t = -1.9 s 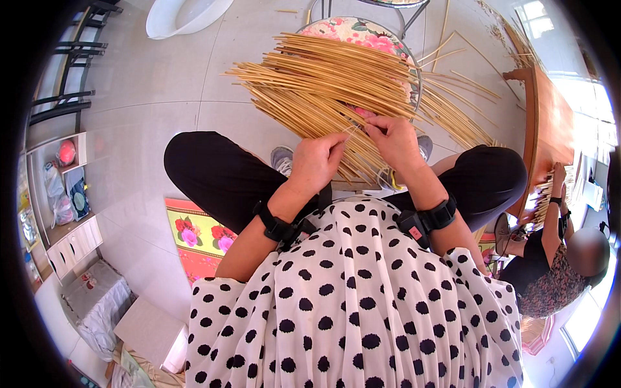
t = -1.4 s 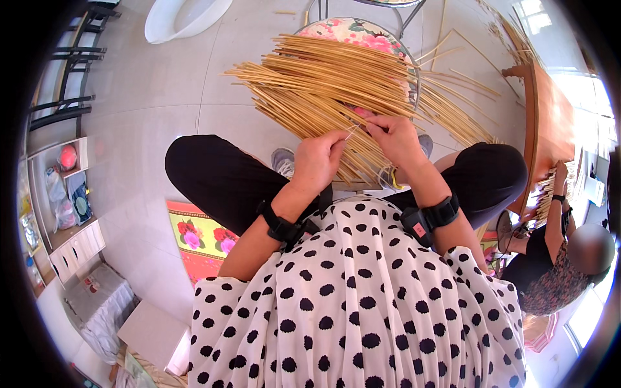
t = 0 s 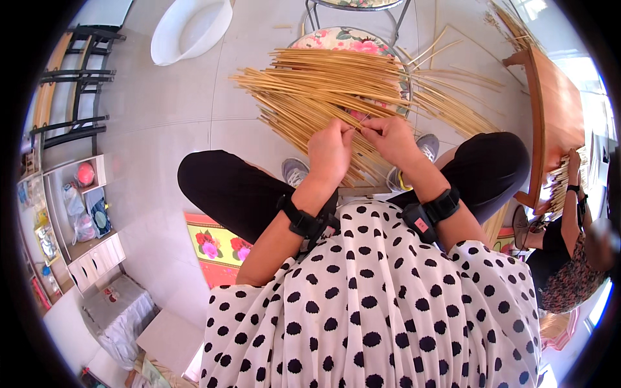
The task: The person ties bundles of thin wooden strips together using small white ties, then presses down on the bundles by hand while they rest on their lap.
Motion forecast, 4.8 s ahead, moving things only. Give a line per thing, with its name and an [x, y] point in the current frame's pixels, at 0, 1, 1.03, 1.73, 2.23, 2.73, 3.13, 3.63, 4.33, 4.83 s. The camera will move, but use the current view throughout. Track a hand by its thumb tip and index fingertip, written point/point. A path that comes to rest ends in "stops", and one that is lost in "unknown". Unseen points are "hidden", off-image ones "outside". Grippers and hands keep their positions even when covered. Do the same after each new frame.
white string: [355, 127] hidden hidden [357, 121] [360, 120] [364, 118] [313, 66] [320, 89] stops
left hand: [353, 130]/[346, 132] [354, 116]/[336, 119] [353, 116]/[336, 118] [357, 99]/[351, 94] [364, 117]/[363, 115] [379, 32]/[377, 41] outside [344, 119]/[347, 115] [345, 122]/[345, 116] [339, 125]/[336, 119]
right hand: [362, 131]/[360, 125] [361, 131]/[357, 127] [361, 131]/[357, 127] [356, 128]/[357, 123] [359, 129]/[357, 129] [356, 133]/[356, 129] [357, 129]/[357, 126] [357, 129]/[357, 124] [371, 120]/[373, 116] [367, 125]/[374, 121]

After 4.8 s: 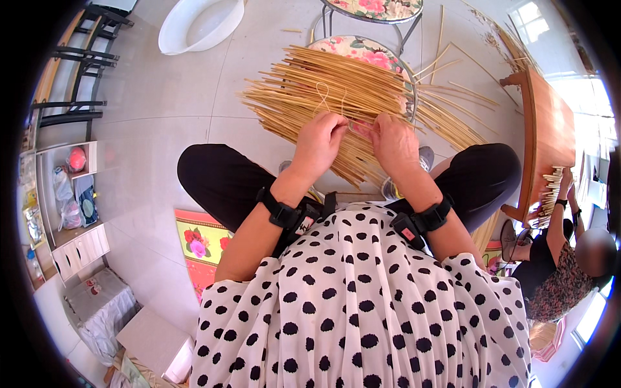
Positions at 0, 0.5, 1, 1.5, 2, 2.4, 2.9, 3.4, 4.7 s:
white string: [329, 98] [331, 105] [333, 116] [335, 124] stops
left hand: [345, 129]/[343, 123] [342, 129]/[339, 130] [342, 140]/[341, 141] [345, 151]/[347, 142] stops
right hand: [371, 132]/[377, 129] [359, 130]/[371, 132] [360, 130]/[369, 134] [361, 133]/[367, 137] stops

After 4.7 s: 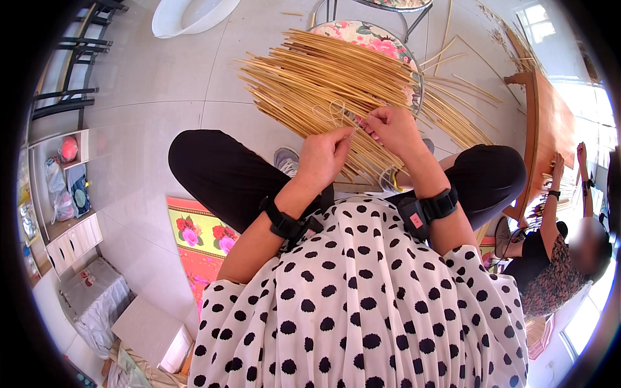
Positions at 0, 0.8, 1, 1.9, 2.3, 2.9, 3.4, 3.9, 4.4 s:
left hand: [347, 142]/[350, 134] [347, 141]/[351, 130] [347, 141]/[351, 129] [346, 139]/[349, 129] [347, 138]/[350, 129] [351, 132]/[351, 126] [354, 124]/[351, 122] [359, 106]/[341, 117] [357, 103]/[334, 113]
right hand: [366, 119]/[366, 125] [366, 117]/[365, 123] [366, 117]/[363, 122] [366, 114]/[363, 122] [366, 114]/[363, 122] [368, 115]/[364, 121] [367, 116]/[362, 120] [364, 117]/[363, 126] [360, 117]/[357, 117]

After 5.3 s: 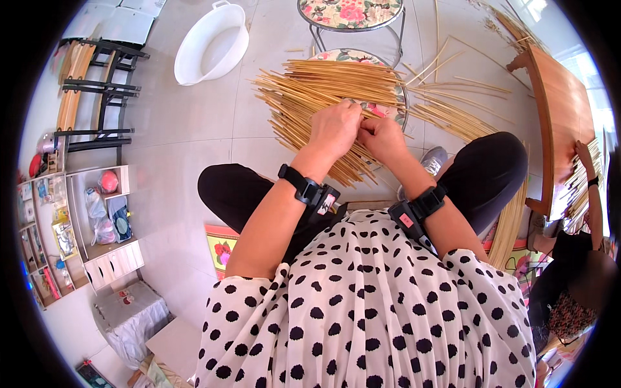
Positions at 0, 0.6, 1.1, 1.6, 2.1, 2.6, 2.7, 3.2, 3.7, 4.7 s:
bundle of thin wooden strips: [330, 107] [329, 118] [329, 118] [331, 115] [335, 113] [332, 113] [332, 112] [332, 114] [329, 113] [335, 122]
white string: hidden [357, 116] [314, 68] [312, 72] [321, 70] [305, 79] stops
left hand: [357, 118]/[352, 119] [363, 68]/[365, 75] outside outside outside [339, 142]/[340, 113] [350, 164]/[347, 128] [358, 182]/[351, 139] [353, 154]/[333, 112] [351, 168]/[340, 122]
right hand: [357, 132]/[356, 130] [357, 136]/[360, 136] [361, 129]/[361, 130] [367, 126]/[369, 128] [375, 126]/[375, 125] [374, 125]/[371, 115] [372, 119]/[366, 105] [360, 97]/[363, 72] [346, 93]/[348, 65] [364, 108]/[375, 78]

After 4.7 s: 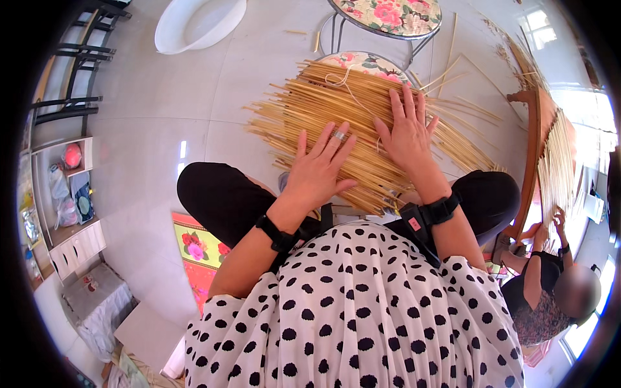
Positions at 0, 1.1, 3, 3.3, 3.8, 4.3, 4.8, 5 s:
bundle of thin wooden strips: [343, 131] [339, 115] [344, 118] [346, 119] [349, 116] [352, 112] [360, 114] [361, 116]
left hand: [354, 183]/[352, 134] [361, 172]/[344, 123] [351, 195]/[365, 158] [351, 195]/[361, 157] [353, 161]/[358, 124] [347, 163]/[358, 127] [339, 159]/[354, 121] [337, 170]/[352, 133]
right hand: [377, 121]/[395, 91] [364, 103]/[395, 76] [366, 104]/[384, 73] [378, 121]/[392, 92] [371, 190]/[370, 160] [356, 198]/[359, 167] [351, 193]/[353, 178] [365, 202]/[364, 190]

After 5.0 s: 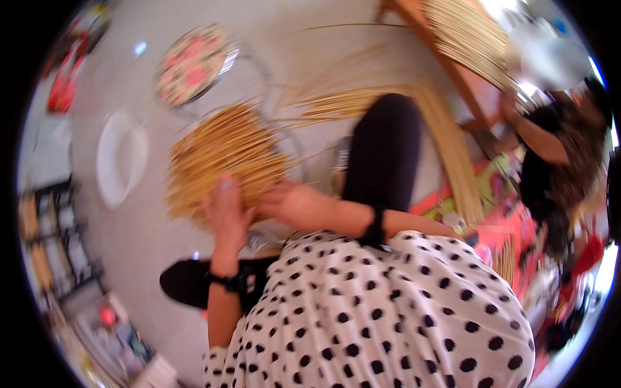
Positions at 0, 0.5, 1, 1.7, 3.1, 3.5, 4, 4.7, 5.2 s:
bundle of thin wooden strips: [227, 163] [222, 175] [223, 173] [226, 173] [217, 181] [217, 181] [222, 176] [220, 170] [223, 168]
left hand: [252, 210]/[234, 178] [268, 205]/[241, 175] [273, 194]/[244, 167] [275, 194]/[248, 167] [252, 210]/[234, 190] [256, 219]/[226, 197] [266, 223]/[232, 200] [261, 218]/[230, 195] [235, 194]/[206, 176]
right hand: [277, 220]/[268, 212] [281, 170]/[280, 164] [244, 155]/[249, 148] [252, 140]/[255, 136] [258, 164]/[256, 163] [231, 178]/[219, 169] unknown

